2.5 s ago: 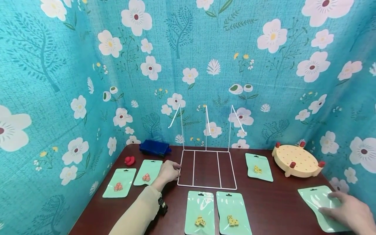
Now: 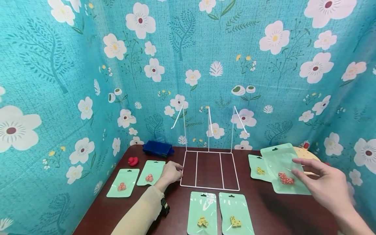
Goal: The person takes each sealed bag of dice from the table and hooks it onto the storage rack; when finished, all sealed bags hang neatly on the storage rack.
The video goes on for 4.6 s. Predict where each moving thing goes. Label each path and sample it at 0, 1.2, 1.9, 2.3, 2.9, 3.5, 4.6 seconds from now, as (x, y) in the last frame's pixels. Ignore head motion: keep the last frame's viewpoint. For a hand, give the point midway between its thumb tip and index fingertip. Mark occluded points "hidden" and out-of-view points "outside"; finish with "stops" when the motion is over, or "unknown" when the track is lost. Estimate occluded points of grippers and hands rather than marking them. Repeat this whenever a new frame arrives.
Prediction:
green bag of red dice: (285, 170) (257, 157) (254, 152) (252, 152) (248, 148) (246, 144) (241, 133)
right hand: (297, 165) (273, 155) (268, 151) (267, 150) (265, 146) (261, 141) (254, 131)

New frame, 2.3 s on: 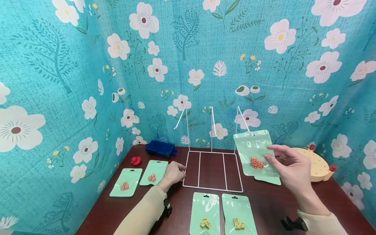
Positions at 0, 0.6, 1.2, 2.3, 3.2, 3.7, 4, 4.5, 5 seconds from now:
green bag of red dice: (256, 153) (252, 149) (250, 145) (244, 134) (241, 128) (239, 125) (239, 125) (238, 121) (238, 121)
right hand: (272, 152) (269, 147) (266, 143) (258, 132) (254, 124) (253, 122) (252, 122) (258, 138) (266, 166)

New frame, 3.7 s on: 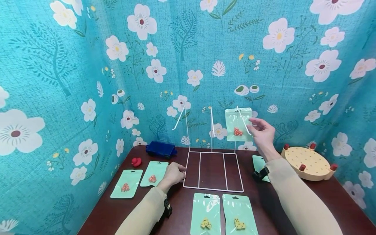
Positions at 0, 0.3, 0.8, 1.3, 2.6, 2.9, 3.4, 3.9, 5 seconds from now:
green bag of yellow dice: (260, 166) (260, 166) (260, 166) (260, 166) (264, 167) (263, 168) (263, 166) (265, 165) (253, 163)
right hand: (252, 121) (252, 122) (257, 137) (266, 166) (269, 172) (270, 172) (272, 170) (274, 169) (260, 168)

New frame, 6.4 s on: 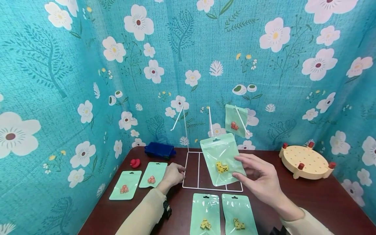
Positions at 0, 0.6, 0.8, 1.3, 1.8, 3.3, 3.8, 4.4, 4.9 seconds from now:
green bag of yellow dice: (223, 160) (218, 156) (217, 154) (215, 149) (213, 143) (210, 126) (209, 125) stops
right hand: (238, 167) (232, 163) (231, 162) (227, 156) (225, 149) (219, 130) (219, 129) (226, 140) (245, 174)

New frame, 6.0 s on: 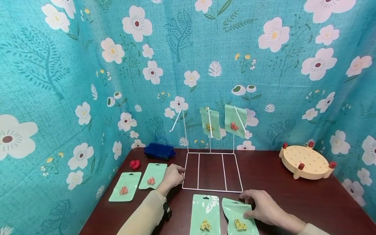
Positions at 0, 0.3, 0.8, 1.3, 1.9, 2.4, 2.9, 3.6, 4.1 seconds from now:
green bag of yellow dice: (240, 218) (240, 219) (241, 216) (242, 215) (239, 211) (241, 205) (243, 192) (247, 170) (250, 159)
right hand: (244, 209) (245, 215) (248, 207) (249, 203) (247, 199) (247, 194) (253, 183) (262, 163) (265, 150)

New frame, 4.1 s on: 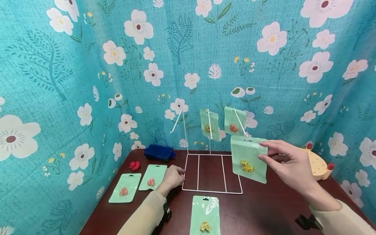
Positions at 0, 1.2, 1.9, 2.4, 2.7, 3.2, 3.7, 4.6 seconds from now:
green bag of yellow dice: (249, 159) (244, 146) (240, 137) (238, 132) (238, 132) (237, 131) stops
right hand: (264, 151) (258, 137) (252, 127) (250, 122) (248, 121) (248, 123) (246, 144) (216, 207)

